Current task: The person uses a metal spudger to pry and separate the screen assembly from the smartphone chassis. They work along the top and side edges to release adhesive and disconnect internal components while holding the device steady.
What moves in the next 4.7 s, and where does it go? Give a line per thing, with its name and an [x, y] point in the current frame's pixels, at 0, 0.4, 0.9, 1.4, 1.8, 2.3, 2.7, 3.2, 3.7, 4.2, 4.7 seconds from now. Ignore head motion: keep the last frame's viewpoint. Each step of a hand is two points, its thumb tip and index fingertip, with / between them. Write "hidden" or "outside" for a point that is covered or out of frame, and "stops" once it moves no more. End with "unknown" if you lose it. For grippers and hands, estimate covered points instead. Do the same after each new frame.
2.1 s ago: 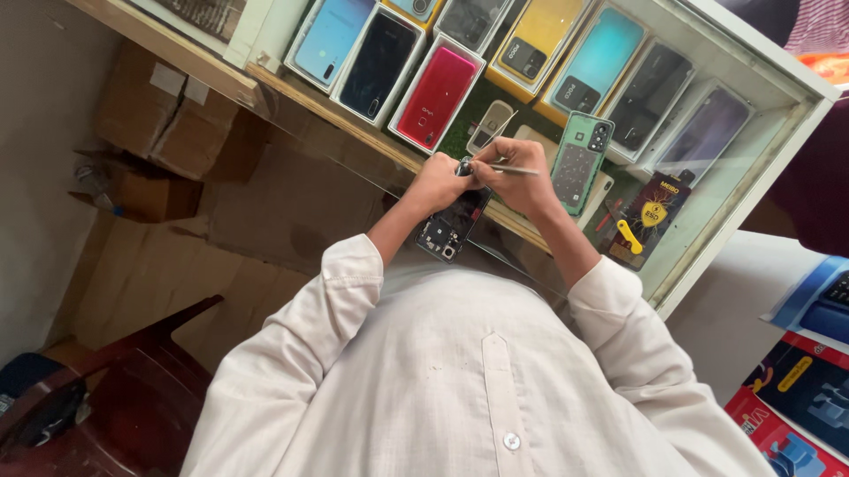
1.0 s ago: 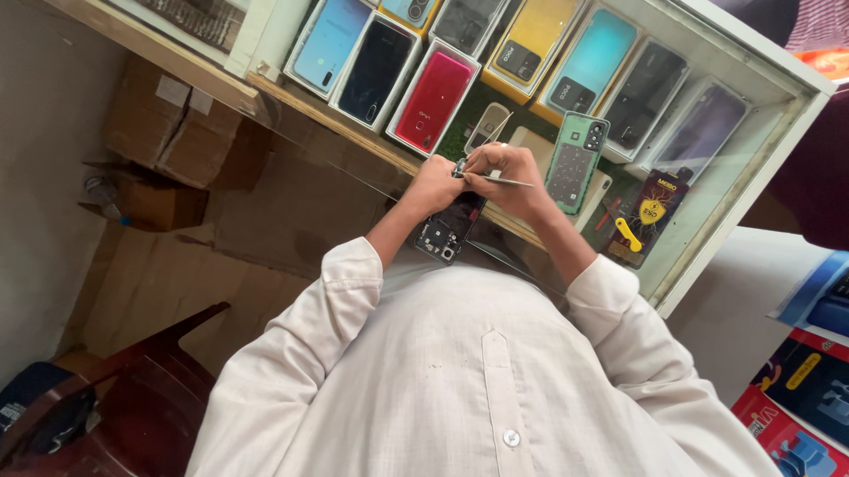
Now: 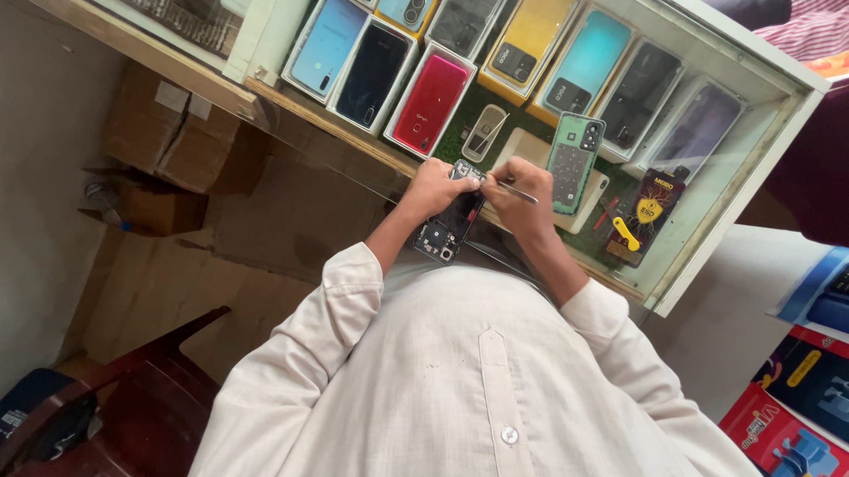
opened black smartphone chassis: [451, 213] [450, 212] [447, 213] [446, 211] [444, 212] [445, 212] [446, 212] [448, 212] [386, 151] [376, 112] [381, 118]
thin metal tweezers used as a spudger: [512, 191] [519, 211] [505, 226] [500, 221] [499, 219] [508, 222] [511, 226] [543, 227] [584, 222] [576, 207] [543, 220]
left hand: [476, 182]/[469, 187] [470, 183]/[465, 188] [464, 184]/[457, 191] [464, 185]/[460, 190] [463, 184]/[456, 193] [465, 184]/[458, 191] [464, 184]/[459, 190] [465, 183]/[460, 188] [399, 118]/[380, 114] [398, 108]/[363, 71] [435, 112]/[434, 98]
right hand: [489, 176]/[497, 179] [498, 193]/[502, 195] [489, 202]/[496, 205] [484, 200]/[494, 200] [483, 196]/[492, 197] [491, 198]/[500, 201] [487, 204]/[496, 208] [520, 201]/[524, 200] [560, 225]/[567, 216] [570, 220]/[560, 220] [539, 218]/[538, 208]

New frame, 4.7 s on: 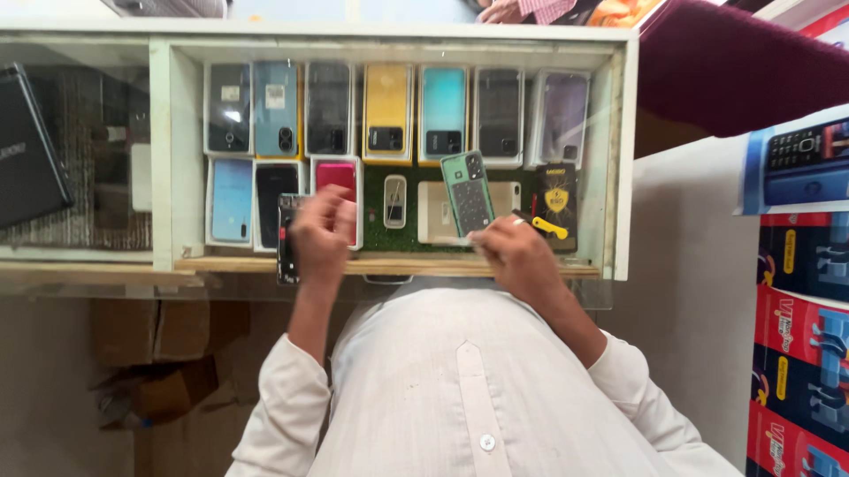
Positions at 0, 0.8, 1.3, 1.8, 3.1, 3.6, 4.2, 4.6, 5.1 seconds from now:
thin metal tweezers used as a spudger: [483, 246] [464, 223] [454, 209] [463, 213] [473, 219] stops
small yellow-handled blade: [548, 227] [546, 205] [566, 199] [550, 205] [518, 227] [520, 233] stops
left hand: [349, 204]/[344, 191] [442, 228]/[454, 226] [450, 222]/[456, 236] [459, 222]/[466, 237] [474, 232]/[486, 229] stops
right hand: [479, 247]/[473, 239] [524, 215]/[531, 207] [552, 185]/[558, 184] [531, 196]/[538, 193] [507, 226]/[495, 224] [507, 233]/[492, 229] stops

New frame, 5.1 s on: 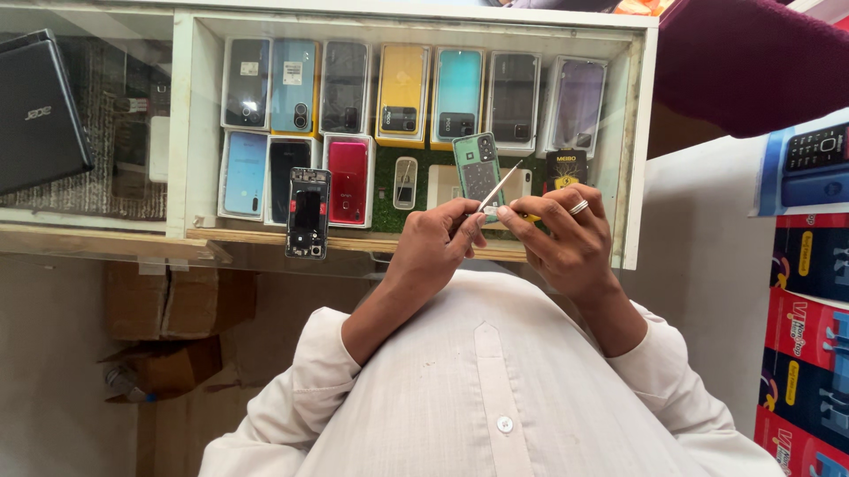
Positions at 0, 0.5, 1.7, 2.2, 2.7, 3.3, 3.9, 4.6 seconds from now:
thin metal tweezers used as a spudger: [483, 204] [487, 215] [487, 226] [483, 233] [474, 244] [461, 241] [473, 229] [482, 218]
small yellow-handled blade: [529, 216] [537, 199] [530, 223] [529, 223] [525, 226] [565, 186] hidden hidden
left hand: [484, 217]/[490, 213] [489, 224]/[490, 226] [492, 230]/[481, 241] [485, 229]/[488, 250] [482, 225]/[486, 250] [462, 237]/[484, 252] [480, 231]/[478, 233] [487, 211]/[496, 244]
right hand: [515, 219]/[502, 210] [515, 200]/[511, 188] [514, 217]/[509, 230] [512, 218]/[507, 235] [518, 219]/[509, 236] [563, 188]/[557, 185] [506, 222]/[503, 199] [516, 189]/[522, 202]

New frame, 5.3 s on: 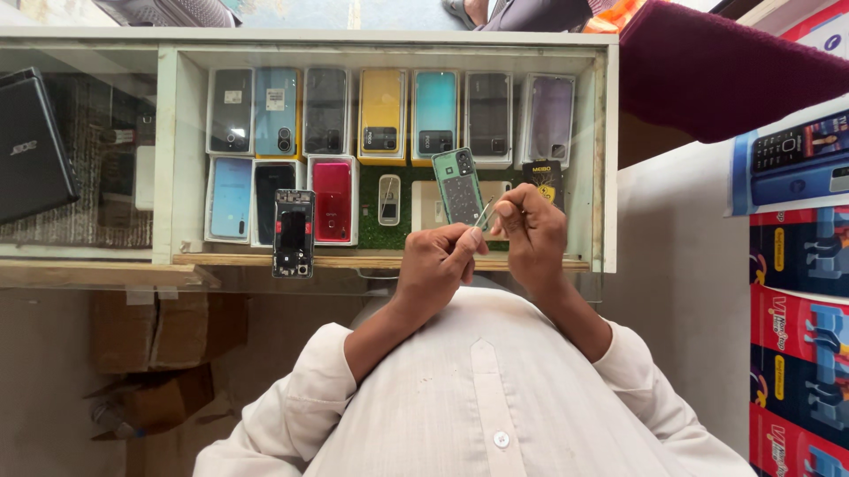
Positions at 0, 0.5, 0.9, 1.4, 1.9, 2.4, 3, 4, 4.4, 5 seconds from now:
opened black smartphone chassis: [293, 233] [293, 233] [293, 233] [293, 233] [293, 233] [293, 233] [293, 233] [293, 233] [313, 221] [344, 247]
thin metal tweezers used as a spudger: [470, 235] [466, 234] [465, 234] [450, 262] [461, 238] [462, 229] [445, 229] [497, 214] [482, 232] [485, 241]
left hand: [478, 230]/[483, 254] [476, 230]/[473, 242] [468, 226]/[481, 255] [457, 236]/[438, 269] [473, 239]/[478, 255] [474, 228]/[472, 256] [443, 217]/[463, 242] [370, 231]/[353, 224] [339, 234]/[294, 223] [360, 240]/[364, 229]
right hand: [502, 201]/[501, 211] [495, 201]/[505, 215] [509, 201]/[521, 222] [499, 227]/[480, 208] [487, 209]/[487, 211] [494, 204]/[489, 206] [506, 196]/[505, 198] [496, 181]/[478, 189] [475, 217]/[464, 216] [472, 222]/[461, 220]

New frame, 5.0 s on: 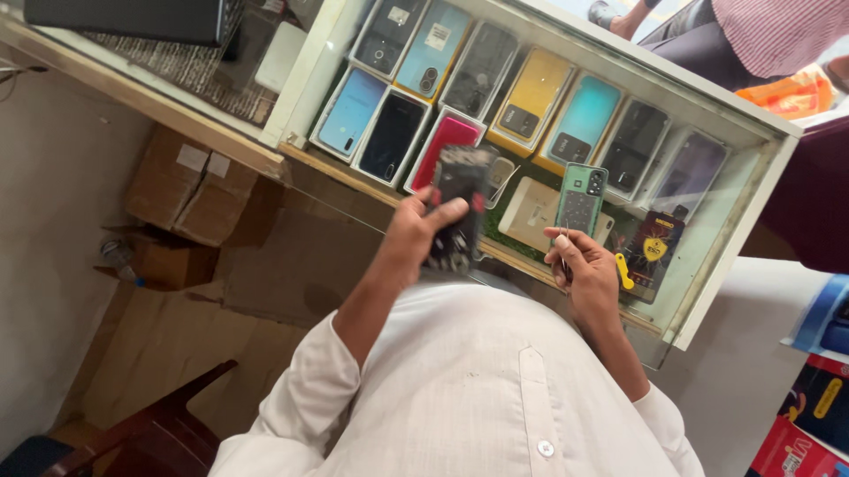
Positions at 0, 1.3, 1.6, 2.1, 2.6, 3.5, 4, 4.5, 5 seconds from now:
opened black smartphone chassis: [459, 209] [595, 233] [576, 222] [546, 226] [550, 212] [573, 222] [570, 224] [563, 229] [563, 238]
thin metal tweezers used as a spudger: [564, 262] hidden hidden [617, 275] [617, 294] [612, 277] [607, 270] [603, 275] [593, 287]
left hand: [462, 208]/[465, 199] [576, 218]/[585, 216] [553, 206]/[572, 212] [540, 237]/[546, 210] [549, 223]/[553, 193] [564, 260]/[572, 221] [566, 250]/[574, 229] [562, 258]/[571, 237] [560, 267]/[567, 245]
right hand: [561, 239]/[548, 233] [639, 275]/[606, 277] [586, 294]/[569, 302] [613, 277]/[576, 270] [604, 287]/[615, 270] [615, 279]/[615, 264] [611, 279]/[603, 262] [608, 280]/[599, 268] [598, 292]/[589, 281]

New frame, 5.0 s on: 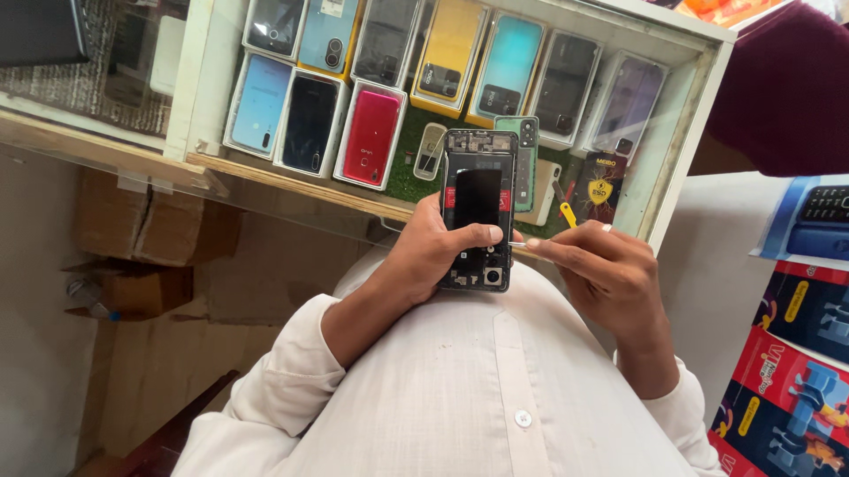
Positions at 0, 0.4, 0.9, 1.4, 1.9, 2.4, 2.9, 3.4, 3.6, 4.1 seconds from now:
thin metal tweezers used as a spudger: [536, 246] [535, 248] [534, 257] [534, 252] [533, 257] [549, 248] [516, 259] [513, 262] [514, 263] [520, 277]
left hand: [495, 234]/[503, 208] [496, 234]/[502, 207] [503, 243]/[505, 219] [501, 240]/[502, 215] [500, 236]/[504, 208] [497, 235]/[498, 210] [490, 242]/[489, 222] stops
right hand: [544, 250]/[530, 242] [533, 258]/[528, 242] [528, 264]/[525, 247] [527, 259]/[533, 242] [530, 266]/[537, 253] [543, 250]/[522, 233] [538, 270]/[512, 246] [524, 285]/[511, 252] [530, 279]/[510, 250] [520, 282]/[523, 269]

